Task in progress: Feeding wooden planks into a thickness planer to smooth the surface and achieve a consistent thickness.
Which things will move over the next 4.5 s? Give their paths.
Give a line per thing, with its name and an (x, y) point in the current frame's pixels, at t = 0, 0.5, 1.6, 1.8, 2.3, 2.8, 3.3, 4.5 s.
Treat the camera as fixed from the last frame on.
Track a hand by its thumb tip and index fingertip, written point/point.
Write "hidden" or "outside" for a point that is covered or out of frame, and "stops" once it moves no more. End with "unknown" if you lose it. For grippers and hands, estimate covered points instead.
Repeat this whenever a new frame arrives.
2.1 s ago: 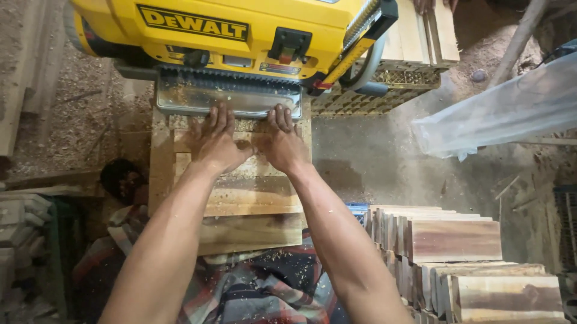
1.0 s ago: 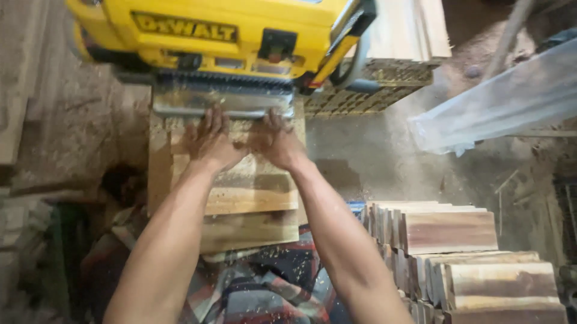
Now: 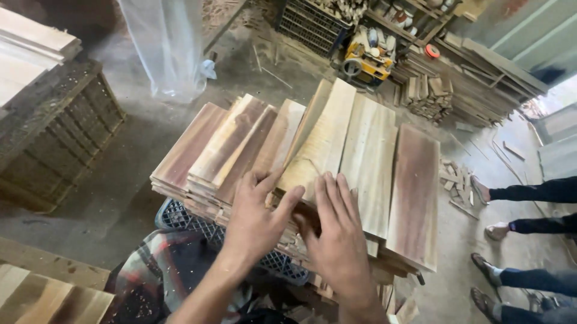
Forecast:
pale tapered wooden plank: (323, 144) (327, 149) (28, 250) outside outside outside outside outside
left hand: (295, 189)/(282, 166) (308, 185)/(301, 176) (75, 314)/(45, 306) outside outside outside outside outside
right hand: (292, 225)/(316, 178) (318, 215)/(336, 181) (104, 273)/(97, 245) (37, 321)/(29, 292) outside outside outside outside

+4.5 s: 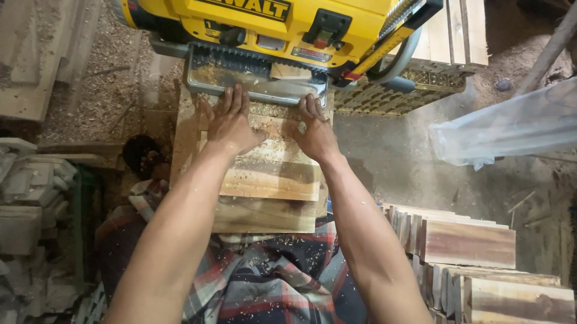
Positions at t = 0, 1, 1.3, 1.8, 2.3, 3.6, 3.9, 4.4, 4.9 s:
left hand: (269, 129)/(245, 94) (274, 127)/(245, 93) (275, 125)/(245, 94) (271, 127)/(245, 94) (272, 128)/(246, 94) (270, 135)/(250, 103) (362, 222)/(357, 185) outside outside
right hand: (289, 130)/(301, 101) (291, 129)/(300, 102) (290, 128)/(299, 102) (290, 128)/(299, 103) (287, 128)/(299, 103) (318, 183)/(327, 162) outside/(438, 312) outside outside

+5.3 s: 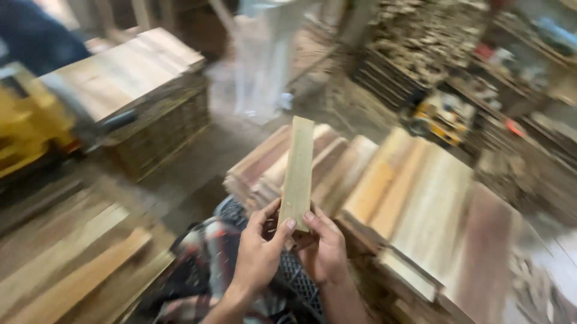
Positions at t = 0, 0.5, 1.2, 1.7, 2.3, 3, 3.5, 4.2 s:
narrow olive-brown wooden plank: (298, 173) (87, 225) (45, 245) (40, 229) (29, 220) (26, 212) (22, 209) (13, 201)
planer height handwheel with crank: (68, 108) (68, 108) (68, 108) (68, 108) (68, 108) (68, 108) (68, 108) (78, 102)
left hand: (290, 222)/(281, 198) (121, 266)/(116, 255) (106, 274)/(73, 270) (93, 278)/(71, 263) (69, 261)/(56, 246) (56, 258)/(46, 240) (73, 251)/(52, 238) (86, 235)/(56, 217)
right hand: (304, 213)/(292, 196) (124, 267)/(124, 240) (104, 281)/(92, 261) (84, 272)/(77, 255) (62, 257)/(56, 238) (75, 246)/(68, 232) (74, 239)/(66, 234) (77, 108)/(77, 108)

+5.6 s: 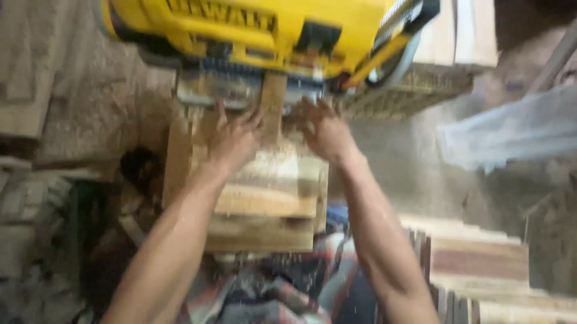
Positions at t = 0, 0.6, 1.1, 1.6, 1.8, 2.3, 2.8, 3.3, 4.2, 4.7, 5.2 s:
narrow olive-brown wooden plank: (272, 104) (275, 98) (277, 93) (277, 83) hidden hidden hidden hidden hidden hidden hidden
two-tone orange and brown plank: (260, 197) (260, 197) (260, 197) (260, 197) (260, 197) (255, 199) (256, 192) (255, 195) (256, 193) (258, 204) (256, 211)
left hand: (273, 140)/(271, 122) (278, 124)/(266, 101) (275, 139)/(267, 110) (241, 155)/(220, 123) (226, 177)/(197, 149) (220, 196)/(192, 187) (213, 194)/(195, 181) (214, 202)/(192, 186) (213, 194)/(193, 180) (204, 197)/(189, 190) (231, 208)/(211, 204)
right hand: (295, 127)/(293, 108) (281, 121)/(288, 110) (289, 127)/(288, 110) (286, 145)/(291, 120) (297, 164)/(304, 146) (300, 215)/(313, 206) (305, 206)/(314, 196) (303, 211)/(315, 199) (302, 212)/(316, 199) (311, 223)/(326, 203) (317, 252)/(319, 224)

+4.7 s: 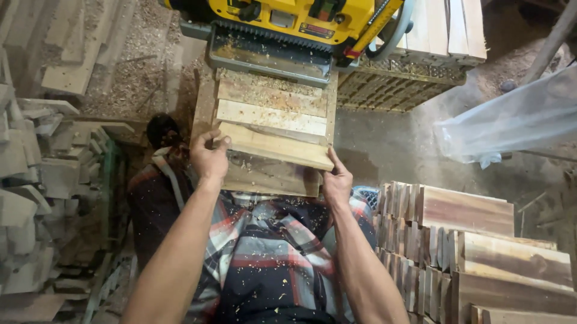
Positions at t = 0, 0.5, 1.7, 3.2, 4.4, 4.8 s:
two-tone orange and brown plank: (273, 148) (271, 151) (289, 98) (278, 143) stops
left hand: (228, 138)/(215, 131) (251, 147)/(232, 147) (271, 144)/(271, 110) (252, 126)/(224, 136) (255, 120)/(219, 118) (249, 127)/(222, 128)
right hand: (318, 168)/(332, 150) (324, 188)/(326, 166) (282, 139)/(289, 145) (410, 7)/(406, 6) outside/(400, 14) (381, 58)/(384, 52)

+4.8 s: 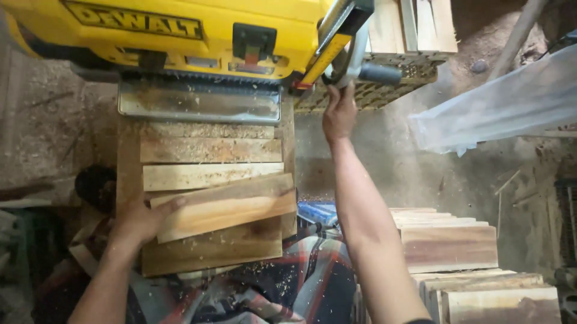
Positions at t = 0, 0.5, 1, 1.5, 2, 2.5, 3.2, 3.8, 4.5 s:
two-tone orange and brown plank: (224, 207) (223, 206) (224, 205) (222, 208) (242, 180) (250, 188) (230, 180) (231, 157) (225, 223)
left hand: (181, 201)/(151, 201) (184, 194)/(145, 194) (185, 195)/(149, 195) (181, 203)/(149, 203) (181, 194)/(150, 171) (253, 195)/(240, 175) (227, 272)/(212, 208) (226, 241)/(212, 186) (259, 296)/(246, 270)
right hand: (338, 86)/(341, 77) (329, 94)/(328, 94) (350, 42)/(342, 43) (303, 142)/(315, 134) (314, 205)/(328, 182) (260, 253)/(256, 255) (243, 254)/(260, 214) (246, 229)/(256, 195) (271, 284)/(267, 232)

